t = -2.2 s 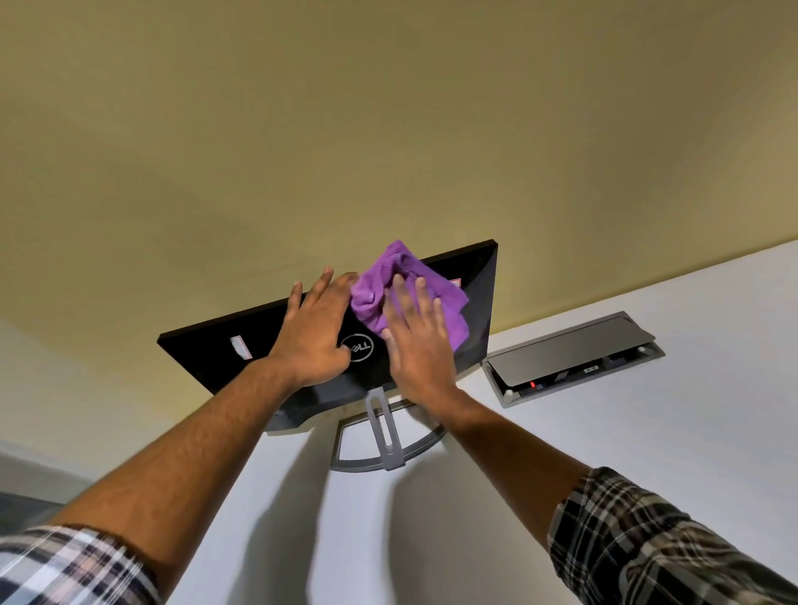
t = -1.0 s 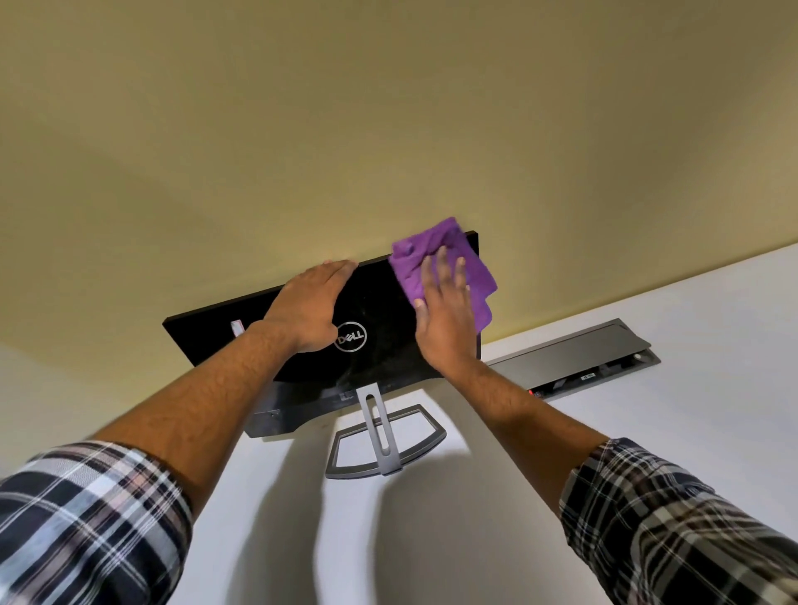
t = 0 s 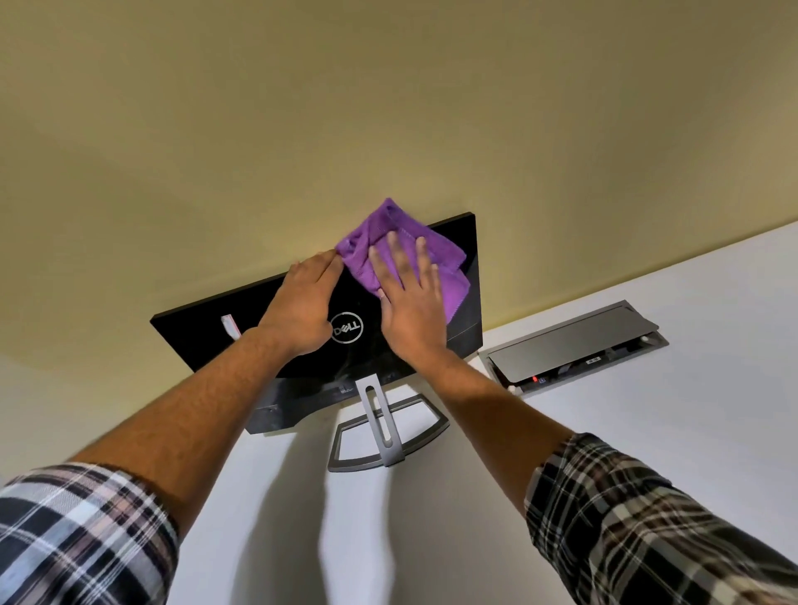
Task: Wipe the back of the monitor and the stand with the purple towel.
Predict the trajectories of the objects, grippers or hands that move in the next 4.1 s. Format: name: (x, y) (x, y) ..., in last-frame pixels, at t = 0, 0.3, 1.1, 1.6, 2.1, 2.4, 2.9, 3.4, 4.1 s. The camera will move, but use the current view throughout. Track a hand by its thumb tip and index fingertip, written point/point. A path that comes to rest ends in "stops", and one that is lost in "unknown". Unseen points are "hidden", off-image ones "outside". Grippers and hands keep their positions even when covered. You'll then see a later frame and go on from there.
purple towel: (403, 258) (466, 243) (421, 261) (430, 273) (415, 286) (441, 279) (464, 262) (436, 245) (438, 267)
right hand: (382, 289)/(379, 243) (442, 258)/(465, 221) (407, 294)/(407, 248) (412, 301)/(422, 258) (405, 316)/(401, 274) (421, 301)/(434, 264) (440, 287)/(457, 246) (415, 276)/(426, 231) (413, 286)/(432, 252)

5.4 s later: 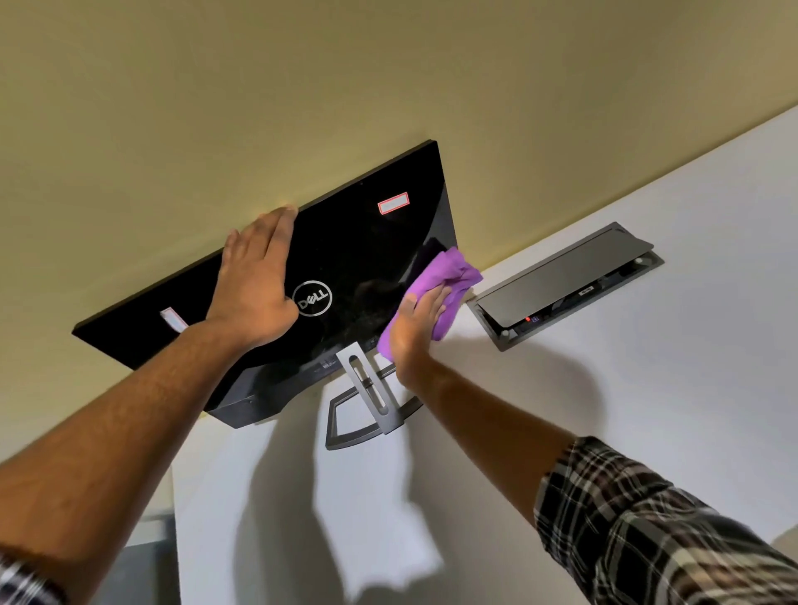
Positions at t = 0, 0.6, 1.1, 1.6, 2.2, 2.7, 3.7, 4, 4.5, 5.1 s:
purple towel: (433, 297) (451, 280) (453, 287) (455, 294) (409, 209) (449, 247) (439, 203) (365, 235) (409, 187) (406, 191)
left hand: (277, 297)/(287, 203) (277, 297)/(287, 202) (275, 298)/(288, 203) (275, 299)/(289, 204) (278, 297)/(287, 203) (277, 298)/(288, 202) (277, 299)/(288, 203) (280, 299)/(289, 208) (285, 300)/(288, 207) (187, 328)/(203, 252)
right hand: (415, 298)/(441, 289) (438, 274)/(458, 268) unknown

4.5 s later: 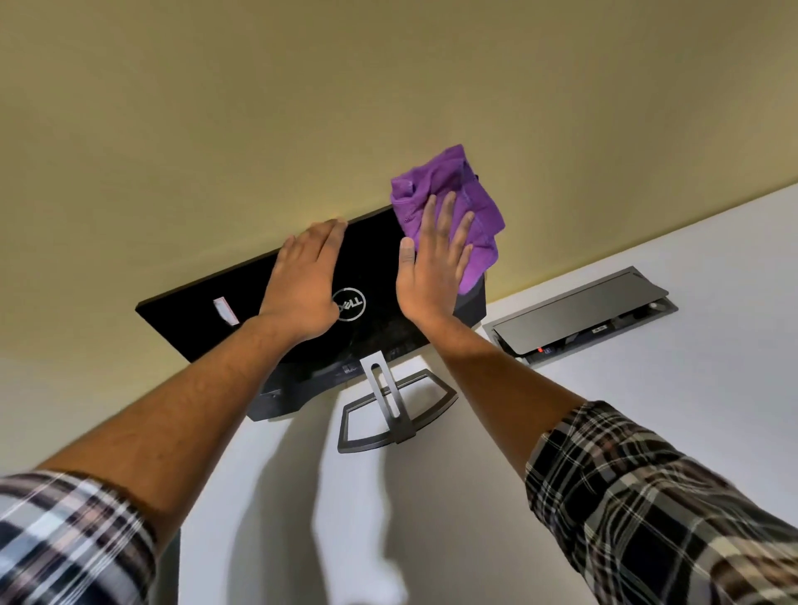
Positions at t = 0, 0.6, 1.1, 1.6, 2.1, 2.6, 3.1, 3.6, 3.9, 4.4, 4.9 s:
purple towel: (448, 213) (445, 217) (343, 258) (348, 264) (360, 240) (350, 276) (348, 247) (402, 264) (345, 308) (351, 268) (384, 238)
left hand: (324, 303)/(339, 220) (235, 318)/(259, 251) (245, 313)/(260, 248) stops
right hand: (409, 238)/(437, 201) (403, 236)/(436, 201) (321, 301)/(320, 253) (321, 307)/(322, 260) (326, 281)/(336, 231) (326, 321)/(324, 274) (319, 296)/(322, 246) (368, 299)/(382, 254) (333, 357)/(322, 311) (312, 314)/(328, 261) (344, 269)/(366, 225)

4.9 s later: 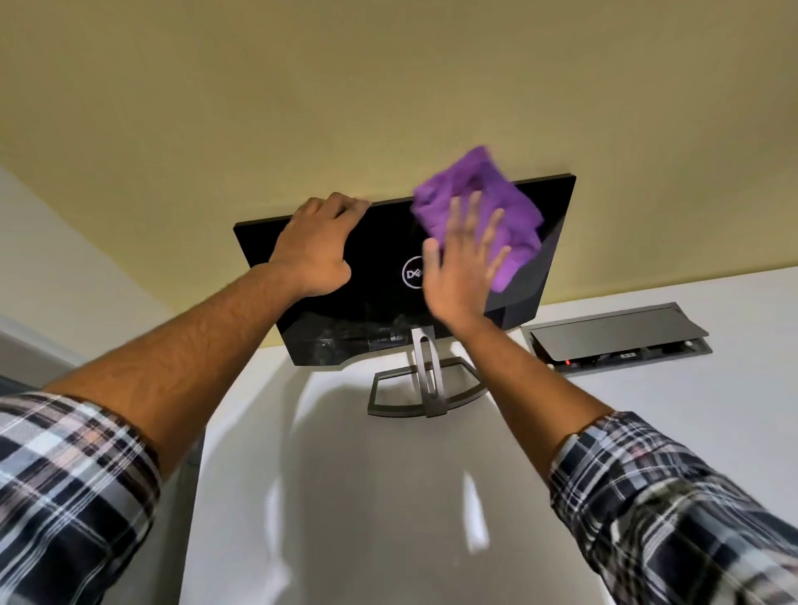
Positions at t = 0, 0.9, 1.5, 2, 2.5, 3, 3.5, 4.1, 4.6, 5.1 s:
purple towel: (478, 217) (481, 272) (459, 281) (411, 295) (398, 302) (387, 306) (504, 247) (417, 261) (404, 339) (465, 351)
left hand: (335, 262)/(363, 200) (331, 260)/(363, 198) (331, 260)/(362, 197) (330, 261)/(361, 198) (327, 259)/(361, 198) (328, 260)/(360, 196) (326, 257)/(360, 193) (330, 262)/(359, 196) (335, 268)/(360, 199) (356, 290)/(364, 219)
right hand: (431, 238)/(461, 201) (442, 292)/(472, 262) (423, 295)/(453, 268) (374, 301)/(410, 278) (354, 304)/(392, 290) (337, 312)/(380, 292) (462, 241)/(503, 229) (412, 307)/(404, 257) (433, 355)/(408, 339) (478, 347)/(464, 332)

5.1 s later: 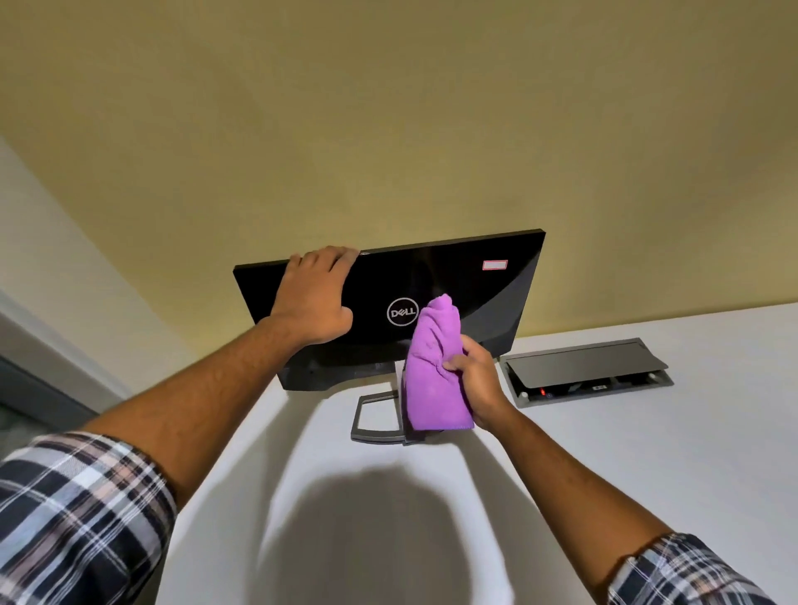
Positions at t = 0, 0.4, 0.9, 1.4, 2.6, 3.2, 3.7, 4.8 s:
purple towel: (438, 368) (410, 362) (405, 364) (381, 360) (299, 329) (330, 316) (312, 303) (315, 293)
left hand: (342, 311)/(352, 251) (397, 313)/(386, 276) (382, 323)/(372, 321) (376, 315)/(373, 305) (355, 316)/(309, 289) (349, 341)/(369, 285) (343, 315)/(326, 274) (352, 302)/(329, 262)
right hand: (448, 364)/(437, 352) (425, 353)/(406, 334) (416, 348)/(407, 335) (400, 292)/(393, 252) (399, 286)/(396, 250) (396, 285)/(393, 253) (394, 285)/(392, 251) (402, 295)/(388, 251)

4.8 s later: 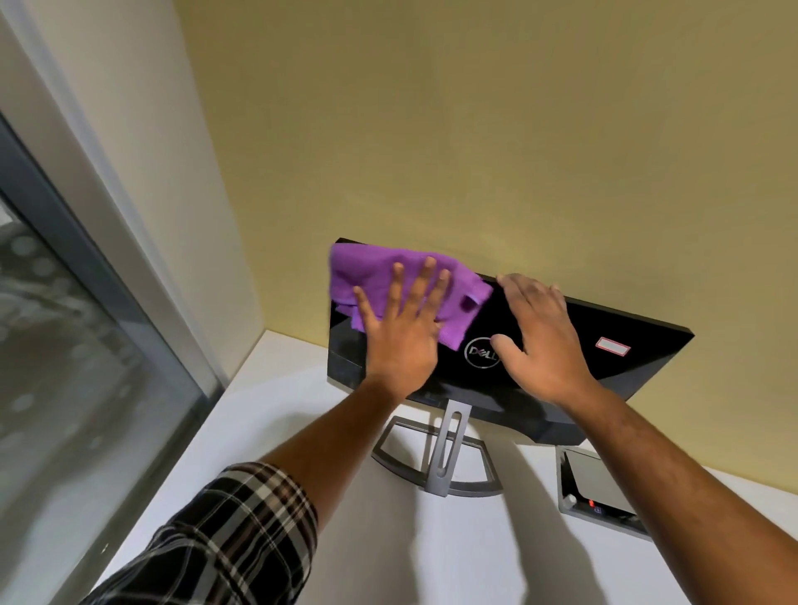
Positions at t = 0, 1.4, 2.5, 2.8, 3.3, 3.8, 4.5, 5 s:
purple towel: (405, 292) (358, 334) (370, 300) (374, 299) (356, 332) (368, 306) (348, 350) (341, 369)
left hand: (438, 316)/(435, 266) (385, 338)/(354, 317) (414, 314)/(378, 275) (423, 314)/(388, 273) (394, 335)/(358, 315) (418, 307)/(368, 283) (375, 334)/(331, 338) (353, 352)/(333, 361)
right hand: (501, 334)/(502, 279) (505, 334)/(506, 276) (509, 329)/(515, 275) (508, 322)/(515, 275) (518, 328)/(508, 279) (513, 326)/(506, 282) stops

